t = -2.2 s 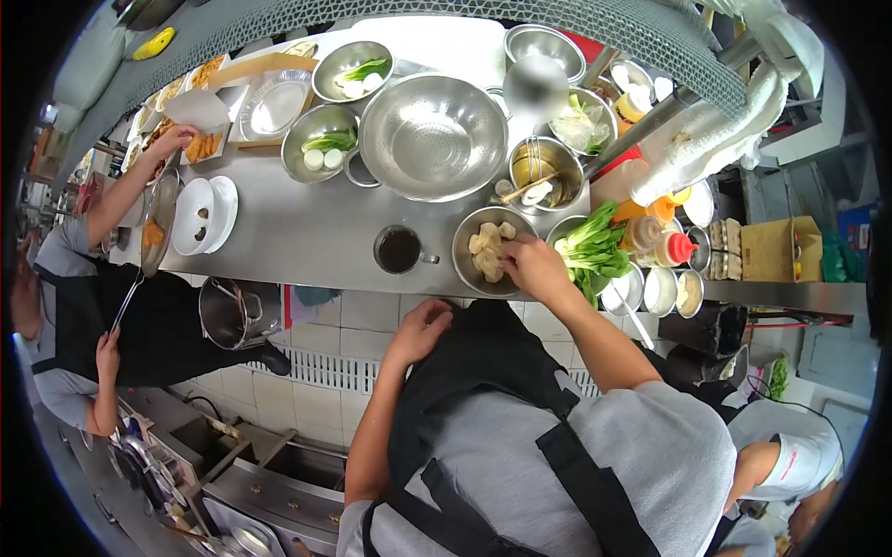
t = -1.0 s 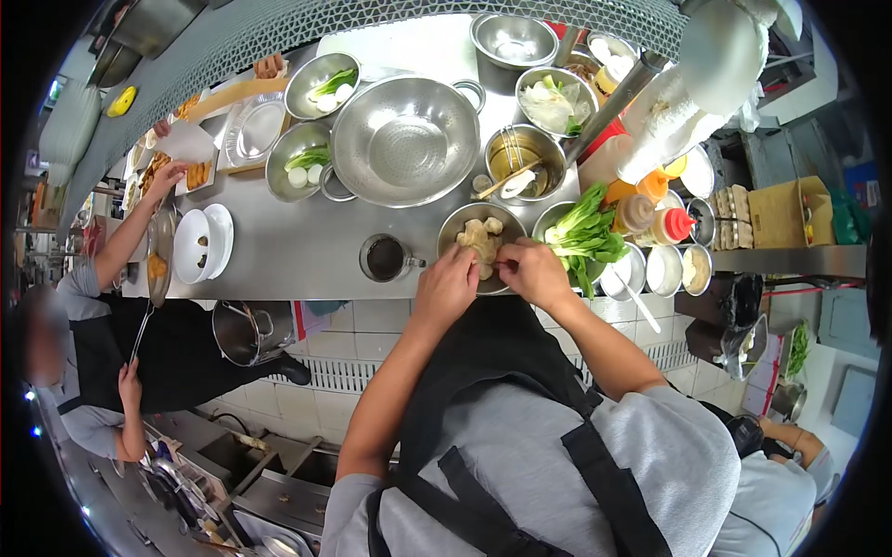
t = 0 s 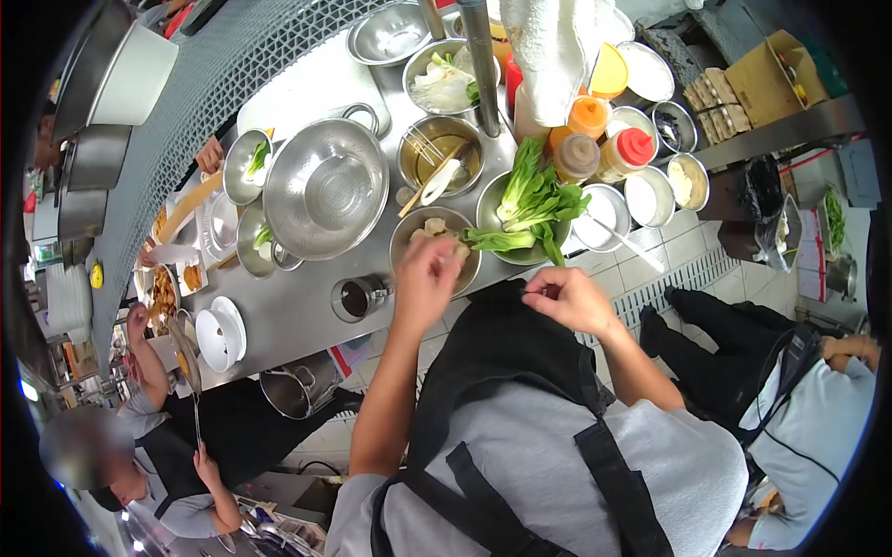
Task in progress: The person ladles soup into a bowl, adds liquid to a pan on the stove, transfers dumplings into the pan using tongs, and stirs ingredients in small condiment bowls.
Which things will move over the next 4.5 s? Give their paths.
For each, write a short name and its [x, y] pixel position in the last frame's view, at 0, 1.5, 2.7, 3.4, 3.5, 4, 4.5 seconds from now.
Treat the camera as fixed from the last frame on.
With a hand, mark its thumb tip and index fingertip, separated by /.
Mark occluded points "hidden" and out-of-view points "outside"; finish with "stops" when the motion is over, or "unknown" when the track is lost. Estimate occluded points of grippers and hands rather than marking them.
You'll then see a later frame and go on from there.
small steel bowl of dumplings: [436, 244] [436, 244] [436, 244] [436, 244] [433, 253] [394, 358] [359, 519]
metal tongs: hidden hidden hidden [431, 271] [440, 265] [383, 344] [359, 517]
left hand: [456, 258]/[450, 244] [516, 462]/[525, 454] [322, 476]/[324, 453] [416, 313]/[409, 306] [433, 294]/[434, 293] [395, 390]/[400, 384] [387, 521]/[390, 519]
right hand: [533, 301]/[536, 295] [320, 423]/[317, 419] [291, 470]/[284, 461] [470, 301]/[456, 265] [488, 292]/[475, 257] [424, 355]/[403, 322] [373, 511]/[350, 504]

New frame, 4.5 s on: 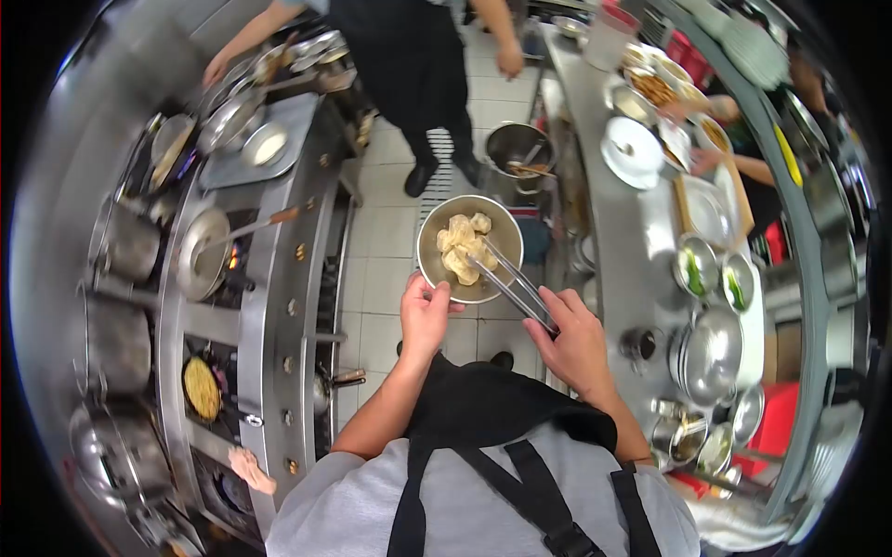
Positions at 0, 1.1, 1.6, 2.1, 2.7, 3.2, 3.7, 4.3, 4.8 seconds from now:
small steel bowl of dumplings: [470, 249] [213, 323] [197, 321] [189, 321] [200, 329] [199, 330] [194, 325] [204, 334] [230, 310]
metal tongs: [513, 285] [222, 264] [185, 251] [195, 315] [179, 284] [173, 281] [187, 314] [180, 262] [232, 224]
pale dumpling: hidden [184, 291] [177, 273] [159, 280] hidden hidden hidden hidden hidden
pale dumpling: hidden hidden hidden [186, 333] [169, 308] hidden hidden hidden hidden
pale dumpling: hidden hidden hidden hidden hidden hidden [181, 329] [179, 279] hidden
left hand: [446, 281]/[446, 286] [227, 350]/[232, 356] [214, 345]/[217, 345] [206, 342]/[211, 343] [214, 349]/[220, 349] [212, 350]/[217, 348] [210, 347]/[212, 346] [216, 356]/[221, 354] [226, 341]/[231, 334]
right hand: [533, 324]/[545, 294] [232, 249]/[236, 252] [193, 246]/[191, 235] [204, 299]/[197, 293] [182, 274]/[183, 271] [177, 275]/[178, 262] [191, 306]/[190, 295] [187, 258]/[189, 246] [239, 242]/[252, 224]

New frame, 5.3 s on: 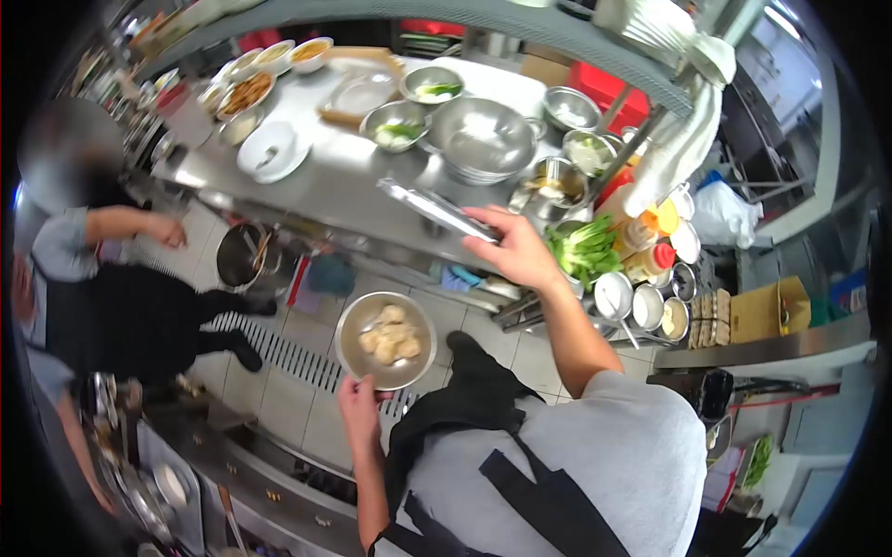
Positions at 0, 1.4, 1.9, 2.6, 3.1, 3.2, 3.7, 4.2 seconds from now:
small steel bowl of dumplings: [385, 341] [522, 221] stops
yellow long-nosed lighter: hidden outside [204, 242] [204, 396] [192, 368] [206, 274] outside outside
left hand: [368, 374]/[374, 368] [401, 478]/[406, 480] [351, 503]/[363, 506] [323, 517]/[325, 510] [366, 462]/[373, 463] [366, 461]/[373, 462] [359, 436]/[363, 437] [354, 424]/[357, 425]
right hand: [468, 242]/[466, 214] outside [217, 288]/[192, 240] [199, 381]/[196, 394] [204, 368]/[195, 354] [223, 291]/[220, 264] outside [259, 144]/[259, 143]

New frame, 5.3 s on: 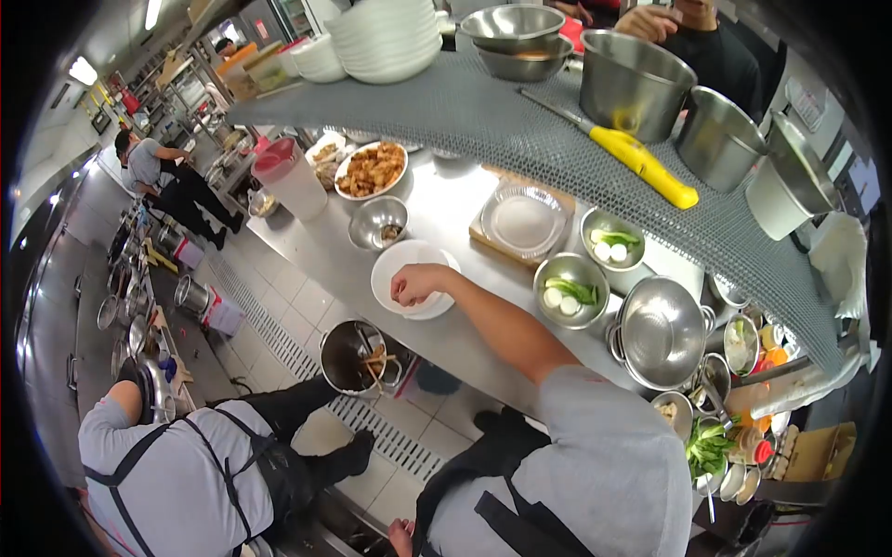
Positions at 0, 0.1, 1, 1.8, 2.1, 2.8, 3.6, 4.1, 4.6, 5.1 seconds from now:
left hand: [400, 523]/[404, 520] [402, 512]/[406, 512] [427, 522]/[430, 524] outside [523, 551]/[525, 549] outside outside outside unknown
right hand: [403, 306]/[396, 301] [396, 295]/[386, 289] [556, 34]/[551, 18] [485, 404]/[482, 403] [457, 425]/[458, 425] [441, 473]/[442, 471] outside outside unknown

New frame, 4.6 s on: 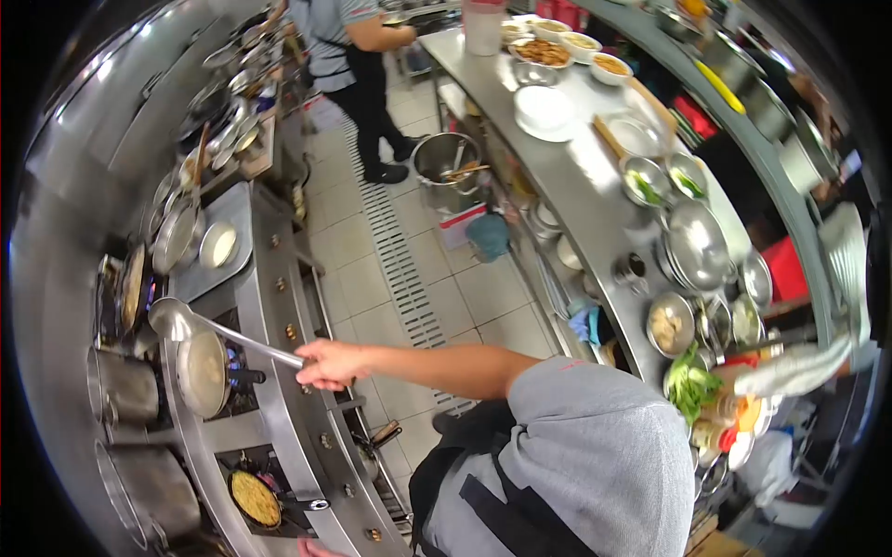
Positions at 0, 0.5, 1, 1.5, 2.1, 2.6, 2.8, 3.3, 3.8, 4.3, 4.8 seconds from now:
long steel ladle with wooden handle: [294, 358] [385, 395] [451, 465] [547, 497] [562, 500] [571, 500] [573, 500] [578, 501] [583, 503] stops
long metal seasoning spoon: hidden hidden [675, 470] [697, 474] [691, 466] [699, 497] [694, 493] [688, 491] [699, 522] [685, 513] [686, 521]

